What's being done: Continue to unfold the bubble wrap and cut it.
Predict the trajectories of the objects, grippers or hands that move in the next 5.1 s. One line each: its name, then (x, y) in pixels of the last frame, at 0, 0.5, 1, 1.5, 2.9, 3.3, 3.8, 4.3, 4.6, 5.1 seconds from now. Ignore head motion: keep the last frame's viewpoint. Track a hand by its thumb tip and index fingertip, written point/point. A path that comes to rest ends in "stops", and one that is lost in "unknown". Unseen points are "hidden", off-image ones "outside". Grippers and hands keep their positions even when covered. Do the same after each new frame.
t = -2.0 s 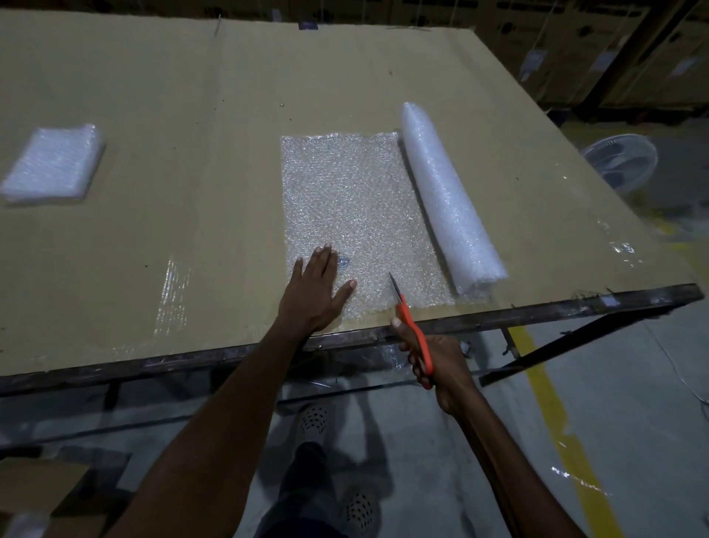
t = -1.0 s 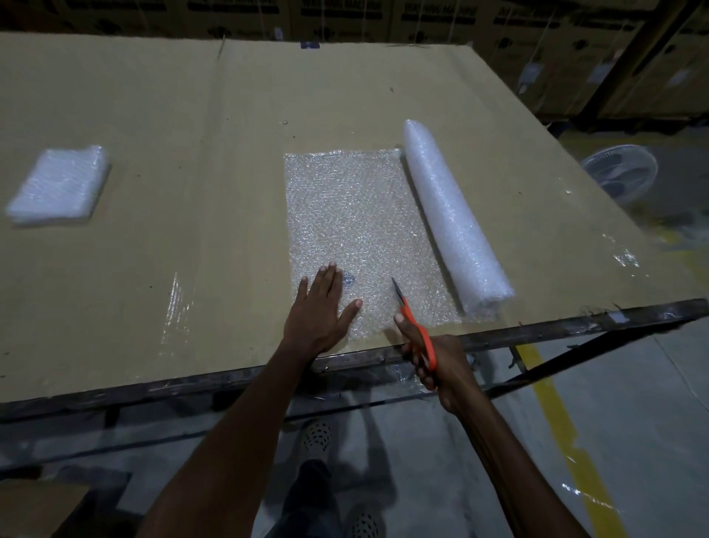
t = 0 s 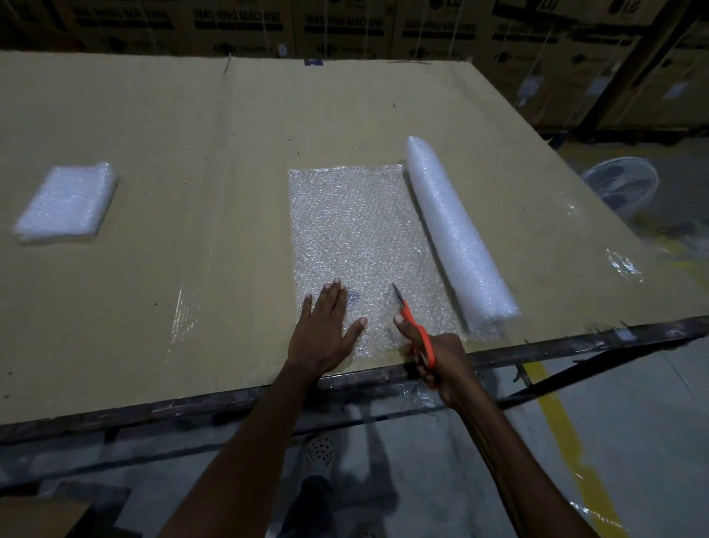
orange-handled scissors: (412, 322) (411, 317) (409, 307) (404, 294) (401, 290) (398, 283) (395, 276) (388, 270) (390, 267) (389, 263)
left hand: (362, 319)/(342, 287) (362, 319)/(342, 286) (362, 319)/(342, 286) (361, 319)/(342, 287) (359, 270)/(339, 243) (359, 270)/(339, 242) (356, 248)/(337, 224) stops
right hand: (394, 317)/(408, 352) (392, 313)/(404, 345) (390, 304)/(414, 340) (386, 290)/(407, 325) (384, 286)/(402, 320) (383, 280)/(398, 313) (381, 272)/(395, 305) (375, 268)/(392, 298) (375, 261)/(387, 294) (375, 258)/(388, 288)

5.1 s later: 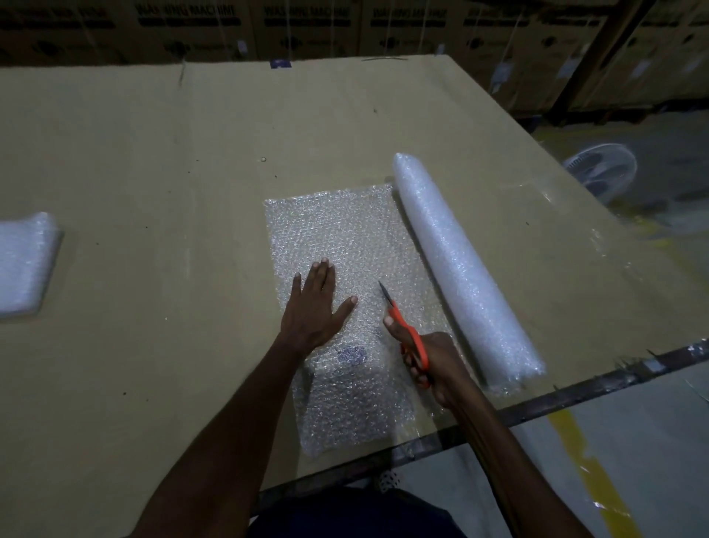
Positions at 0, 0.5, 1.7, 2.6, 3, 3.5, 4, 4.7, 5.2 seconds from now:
orange-handled scissors: (402, 323) (398, 317) (386, 292) (381, 280) (381, 275) (374, 263) (372, 257) (367, 245) (365, 240)
left hand: (353, 298)/(329, 265) (352, 298)/(328, 265) (353, 296)/(326, 264) (341, 260)/(322, 235) stops
right hand: (385, 318)/(404, 354) (381, 314)/(405, 349) (369, 289)/(390, 324) (365, 280)/(382, 311) (364, 274)/(382, 306) (357, 264)/(380, 292) (356, 258)/(376, 285) (351, 243)/(370, 272) (347, 238)/(365, 266)

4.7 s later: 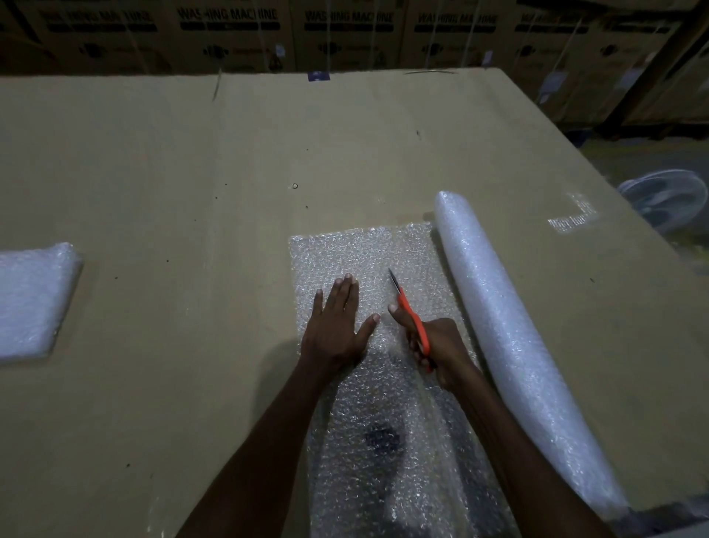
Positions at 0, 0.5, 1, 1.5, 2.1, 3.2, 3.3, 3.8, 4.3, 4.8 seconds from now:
orange-handled scissors: (408, 310) (405, 302) (407, 303) (402, 295) (398, 285) (398, 275) (394, 271) (392, 267) (389, 261) (387, 254)
left hand: (374, 315)/(352, 281) (373, 314)/(352, 280) (368, 274)/(344, 247) (365, 278)/(342, 250) (364, 279)/(341, 250) (359, 263)/(339, 236) stops
right hand: (390, 306)/(409, 342) (385, 299)/(404, 332) (389, 302)/(405, 335) (384, 296)/(399, 329) (381, 283)/(399, 315) (380, 271)/(396, 302) (378, 269)/(394, 301) (376, 266)/(393, 296) (375, 258)/(391, 290) (371, 251)/(387, 282)

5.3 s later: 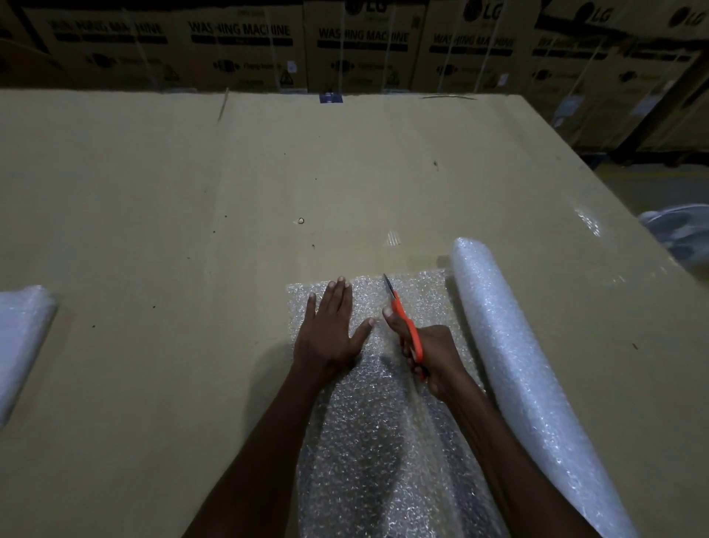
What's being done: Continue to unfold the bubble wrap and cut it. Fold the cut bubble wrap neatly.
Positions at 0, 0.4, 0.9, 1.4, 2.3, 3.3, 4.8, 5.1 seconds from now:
orange-handled scissors: (403, 316) (403, 313) (408, 317) (443, 377) (423, 403) (433, 414) stops
bubble wrap sheet: (356, 424) (356, 424) (356, 424) (356, 424) (347, 445) (293, 409) (254, 417) (262, 409)
left hand: (369, 319)/(346, 284) (368, 319)/(346, 285) (369, 319)/(346, 284) (366, 361)/(356, 325) (358, 510)/(332, 458) (260, 505)/(256, 432) outside outside
right hand: (385, 310)/(401, 346) (384, 305)/(403, 342) (387, 317)/(401, 352) (442, 403)/(455, 399) (440, 447)/(441, 434) (278, 529)/(316, 477) outside outside

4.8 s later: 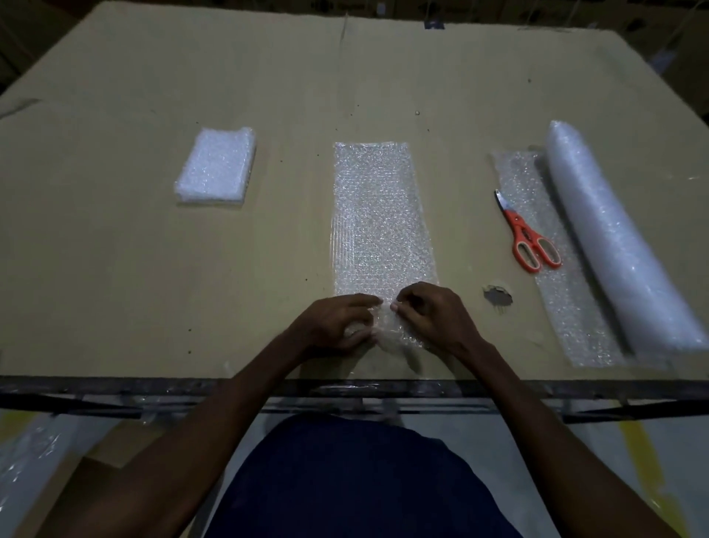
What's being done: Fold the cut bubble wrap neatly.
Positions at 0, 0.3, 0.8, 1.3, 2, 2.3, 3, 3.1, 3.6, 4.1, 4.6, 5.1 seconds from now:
bubble wrap sheet: (380, 244) (389, 235) (389, 229) (393, 221) (392, 226) (393, 219) (392, 225) (392, 219) (391, 203) (393, 199) (390, 230) (389, 224)
left hand: (372, 329)/(368, 322) (372, 291)/(368, 298) (358, 211)/(354, 214) (358, 157)/(359, 153) (361, 147)/(357, 142) (366, 150)/(366, 148) (378, 193)/(372, 182) (379, 191)/(373, 180) (370, 208)/(370, 200) (378, 212)/(376, 216) (376, 237)/(372, 231) (365, 183)/(362, 166)
right hand: (394, 305)/(400, 304) (397, 330)/(394, 299) (420, 227)/(418, 222) (430, 164)/(430, 158) (424, 153)/(429, 149) (411, 149)/(424, 138) (387, 190)/(397, 183) (387, 185)/(396, 179) (401, 204)/(406, 207) (404, 222)/(405, 225) (420, 229)/(416, 225) (410, 184)/(410, 179)

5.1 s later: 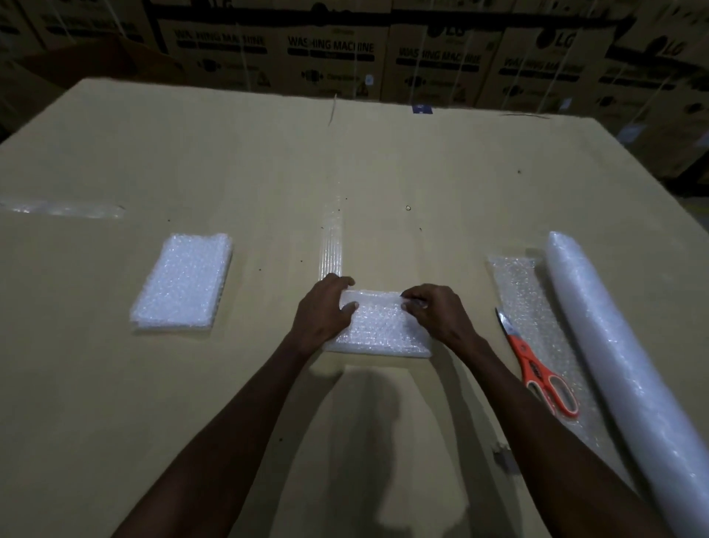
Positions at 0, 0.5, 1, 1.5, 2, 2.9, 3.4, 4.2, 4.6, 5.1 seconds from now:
bubble wrap sheet: (380, 324) (383, 315) (383, 337) (393, 347) (391, 343) (384, 345) (247, 301) (184, 276) (174, 273) (187, 276)
left hand: (353, 304)/(350, 283) (364, 305)/(359, 289) (360, 322)/(338, 323) (374, 335)/(361, 314) (373, 330)/(359, 308) (360, 344)/(350, 338) (216, 295)/(220, 298) (163, 269)/(154, 265) (142, 253)/(139, 244) (171, 281)/(177, 260)
right hand: (404, 306)/(404, 297) (406, 302)/(410, 284) (373, 336)/(388, 319) (400, 338)/(409, 309) (405, 335)/(412, 336) (407, 338)/(412, 329) (275, 301)/(288, 288) (211, 271)/(226, 266) (196, 254)/(218, 242) (176, 280)/(206, 259)

